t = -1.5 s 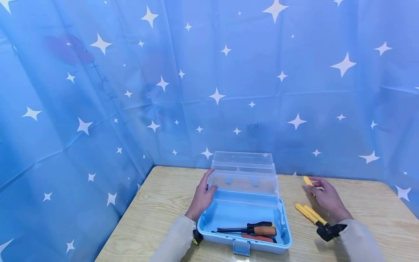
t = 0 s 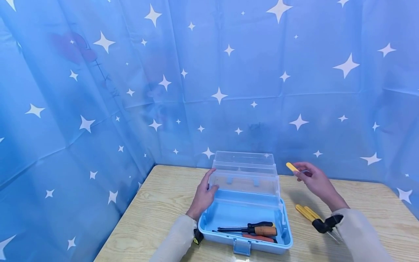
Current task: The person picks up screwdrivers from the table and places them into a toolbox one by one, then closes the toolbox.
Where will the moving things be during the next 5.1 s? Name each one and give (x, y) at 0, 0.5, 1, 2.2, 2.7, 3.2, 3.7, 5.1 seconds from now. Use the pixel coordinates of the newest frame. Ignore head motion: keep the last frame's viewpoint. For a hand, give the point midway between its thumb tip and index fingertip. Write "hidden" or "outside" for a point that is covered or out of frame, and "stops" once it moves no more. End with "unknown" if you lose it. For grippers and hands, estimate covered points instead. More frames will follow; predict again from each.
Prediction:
yellow-handled screwdriver: (296, 170) (285, 167) (271, 163) (247, 163) (245, 167) (245, 170) (244, 172) (244, 174)
right hand: (299, 167) (288, 164) (276, 162) (250, 164) (247, 168) stops

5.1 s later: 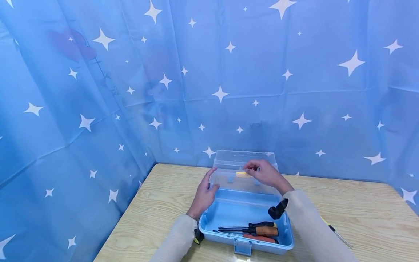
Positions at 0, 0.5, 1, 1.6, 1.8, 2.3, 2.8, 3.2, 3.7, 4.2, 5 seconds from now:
yellow-handled screwdriver: (245, 174) (247, 174) (250, 174) (251, 170) stops
right hand: (250, 171) (251, 169) (255, 167) (260, 168) (262, 168) (276, 170) (294, 178) (303, 185) (312, 192) (315, 201) (318, 210)

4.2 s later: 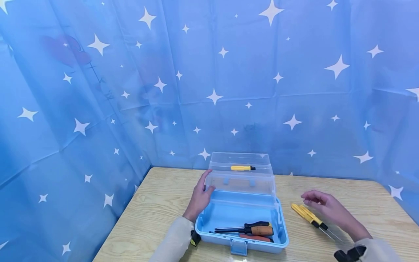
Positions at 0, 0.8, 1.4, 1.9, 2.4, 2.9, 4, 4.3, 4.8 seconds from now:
yellow-handled screwdriver: (314, 216) (314, 216) (315, 216) (314, 215) (314, 215) (313, 216) (316, 215) (317, 212) (315, 207)
right hand: (308, 200) (311, 208) (311, 211) (310, 211) (309, 210) (309, 209) (311, 208) (312, 204) (312, 194)

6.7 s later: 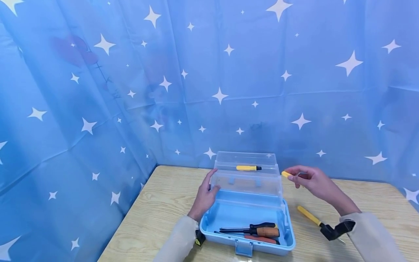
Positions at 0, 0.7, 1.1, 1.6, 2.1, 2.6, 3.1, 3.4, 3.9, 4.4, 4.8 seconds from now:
yellow-handled screwdriver: (291, 178) (272, 166) (263, 164) (254, 162) (248, 162) (244, 164) (243, 168) stops
right hand: (293, 175) (273, 165) (265, 162) (256, 160) (249, 162) (246, 164) (243, 167) (243, 169) stops

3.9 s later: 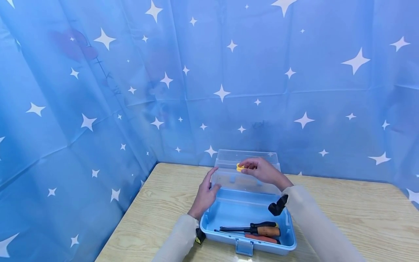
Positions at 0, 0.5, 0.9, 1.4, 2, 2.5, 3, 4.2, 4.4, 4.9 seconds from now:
right hand: (244, 170) (245, 171) (245, 171) (246, 171) (249, 166) (262, 163) (279, 166) (308, 186) (312, 190) (317, 200)

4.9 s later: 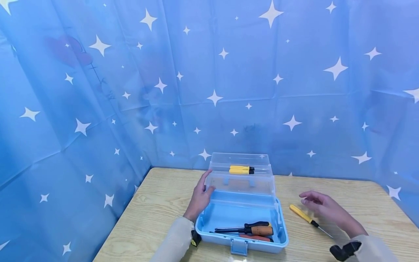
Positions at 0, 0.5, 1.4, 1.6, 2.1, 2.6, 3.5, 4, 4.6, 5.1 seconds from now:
yellow-handled screwdriver: (305, 217) (305, 217) (305, 216) (304, 215) (303, 215) (303, 214) (304, 209) (305, 206) (306, 201) (306, 193)
right hand: (306, 198) (306, 204) (303, 211) (302, 213) (302, 214) (303, 214) (306, 208) (308, 206) (310, 200) (309, 192)

